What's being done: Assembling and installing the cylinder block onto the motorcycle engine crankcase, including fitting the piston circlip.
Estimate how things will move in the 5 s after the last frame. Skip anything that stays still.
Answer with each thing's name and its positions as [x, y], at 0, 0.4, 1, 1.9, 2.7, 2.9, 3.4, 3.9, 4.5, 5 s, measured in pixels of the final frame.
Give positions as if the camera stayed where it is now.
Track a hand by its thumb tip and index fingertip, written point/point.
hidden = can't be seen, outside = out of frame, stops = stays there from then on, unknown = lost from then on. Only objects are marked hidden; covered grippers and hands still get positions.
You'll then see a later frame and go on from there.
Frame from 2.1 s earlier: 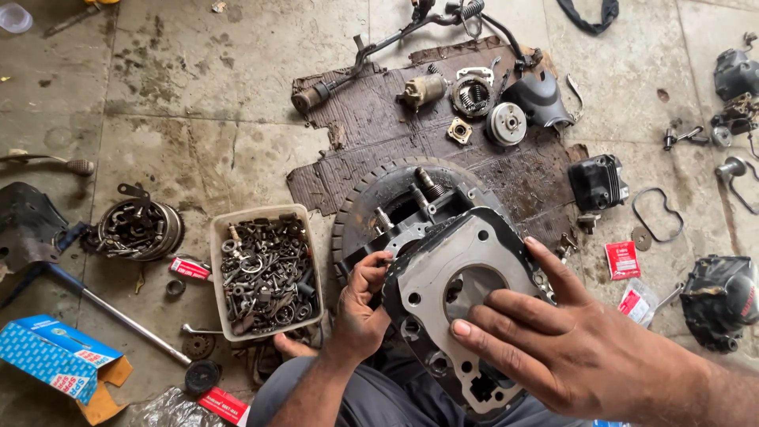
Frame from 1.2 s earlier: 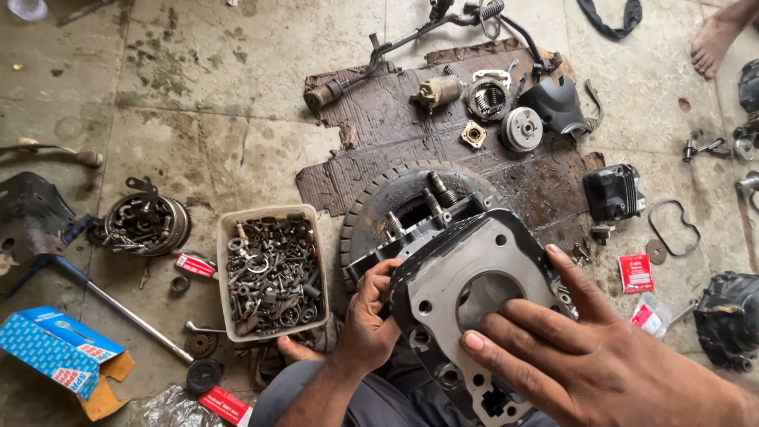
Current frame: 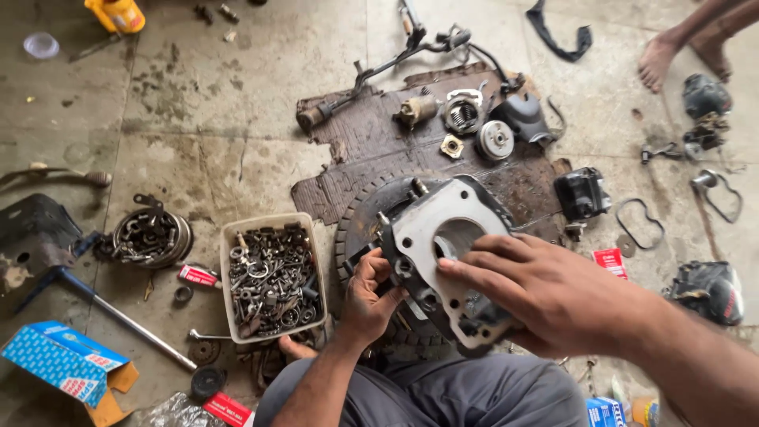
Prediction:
black finned cylinder block: [457, 261] [441, 257] [461, 239] [465, 235] [456, 243] [461, 253] [414, 235] [403, 240] [387, 236] [458, 261]
silver piston: hidden hidden [414, 265] [417, 266] [411, 267] hidden hidden hidden [466, 270] [471, 276]
left hand: [409, 288]/[393, 262] [408, 288]/[393, 260] [407, 287]/[394, 260] [410, 284]/[398, 261] [417, 281]/[404, 256] [417, 281]/[402, 255] [413, 283]/[404, 261] [411, 280]/[401, 253] [382, 287]/[369, 258] [395, 309]/[354, 228]
right hand: [498, 331]/[442, 262] [441, 381]/[447, 262] [457, 332]/[472, 260] [456, 327]/[473, 249] [441, 332]/[478, 255] [467, 357]/[541, 283] [457, 317]/[447, 300] [476, 323]/[451, 263] [485, 324]/[448, 249] [483, 325]/[453, 254]

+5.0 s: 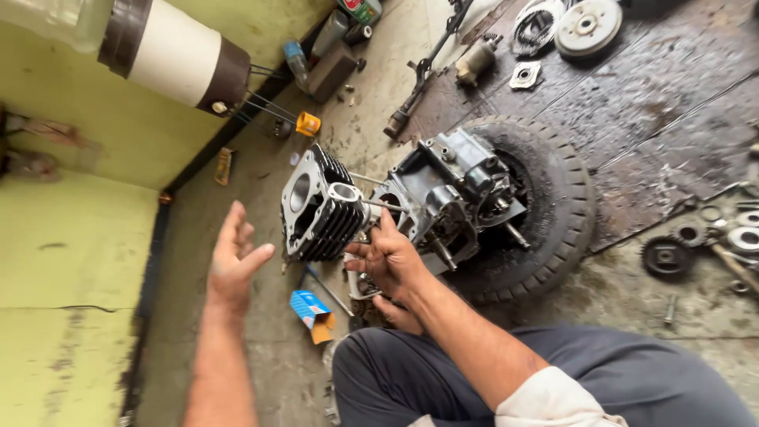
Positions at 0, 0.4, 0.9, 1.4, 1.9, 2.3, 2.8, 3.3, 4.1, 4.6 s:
silver piston: [370, 213] [371, 209] [370, 208] [368, 204] [366, 205] [369, 209] [366, 207] [363, 204] [363, 199] [359, 204]
left hand: [275, 250]/[247, 208] [333, 260]/[316, 151] [344, 250]/[313, 161] [343, 245]/[315, 156] [338, 246]/[314, 157] [345, 258]/[314, 156] [352, 243]/[320, 153] [353, 236]/[313, 151] [358, 230]/[314, 148] [356, 232]/[310, 152]
right hand: [371, 255]/[366, 199] [380, 258]/[382, 199] [379, 261]/[380, 200] [372, 254]/[382, 199] [368, 250]/[383, 199] [374, 215]/[381, 196] [370, 216]/[372, 194] [367, 235]/[376, 196] [359, 242]/[383, 186] [357, 245]/[376, 192]

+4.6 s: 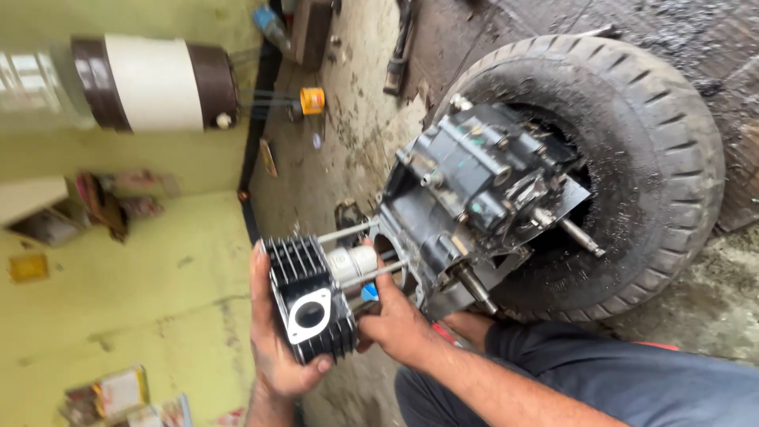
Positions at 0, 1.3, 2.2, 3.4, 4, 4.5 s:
right hand: [360, 323]/[373, 239] [351, 324]/[369, 234] [364, 331]/[372, 239] [367, 346]/[374, 254] [370, 347]/[366, 259] [373, 349]/[371, 267]

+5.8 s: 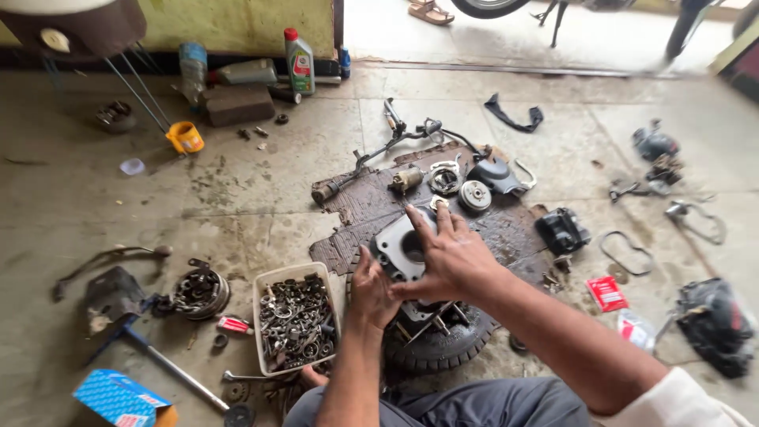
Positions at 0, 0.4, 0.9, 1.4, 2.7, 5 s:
left hand: [365, 245]/[399, 233] [355, 254]/[395, 231] [361, 257]/[396, 236] [372, 255]/[396, 232] [422, 262]/[394, 229] unknown
right hand: [397, 296]/[415, 205] [399, 289]/[395, 209] [401, 282]/[389, 209] [412, 274]/[397, 208] [403, 283]/[409, 204] unknown

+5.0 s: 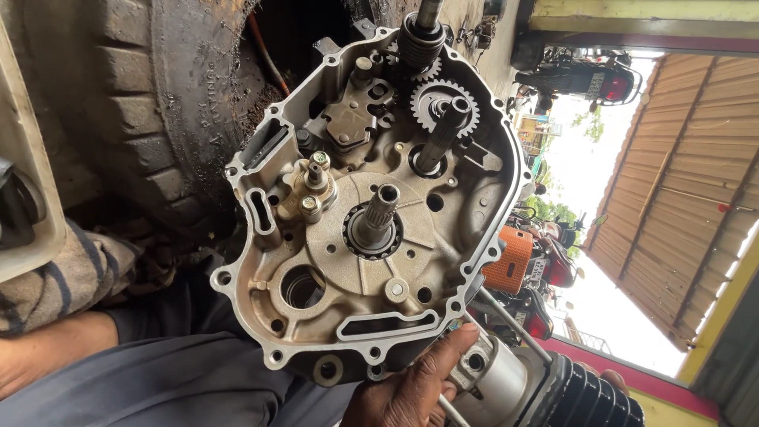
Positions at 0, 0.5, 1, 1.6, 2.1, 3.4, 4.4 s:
black finned cylinder block: hidden hidden [542, 385] outside outside outside [683, 403]
silver piston: hidden [485, 421] [464, 395] outside [467, 418] hidden hidden

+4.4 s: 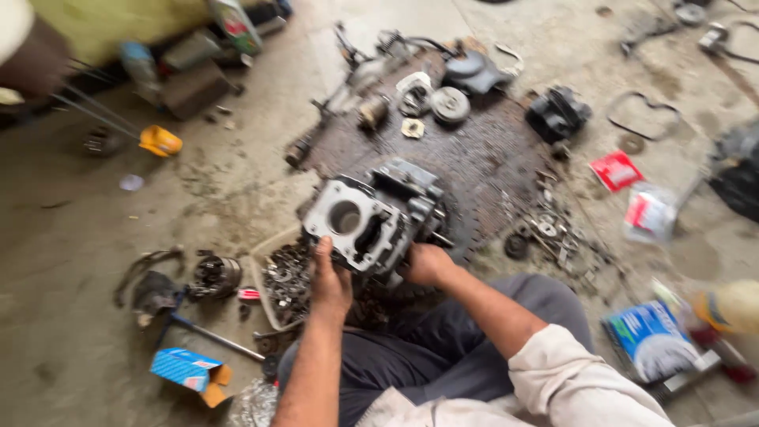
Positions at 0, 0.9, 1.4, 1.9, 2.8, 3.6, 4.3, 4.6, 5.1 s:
black finned cylinder block: [356, 225] [367, 221] [366, 217] [365, 216] [366, 214] [367, 215] [365, 221] [368, 221] [369, 228]
left hand: [326, 240]/[332, 228] [390, 256]/[315, 187] [390, 255]/[318, 181] [394, 254]/[313, 188] [395, 250]/[316, 184] [392, 255]/[319, 185] [387, 259]/[319, 191] [389, 260]/[325, 191] [390, 267]/[341, 223]
right hand: [402, 273]/[411, 253] [395, 263]/[405, 248] stops

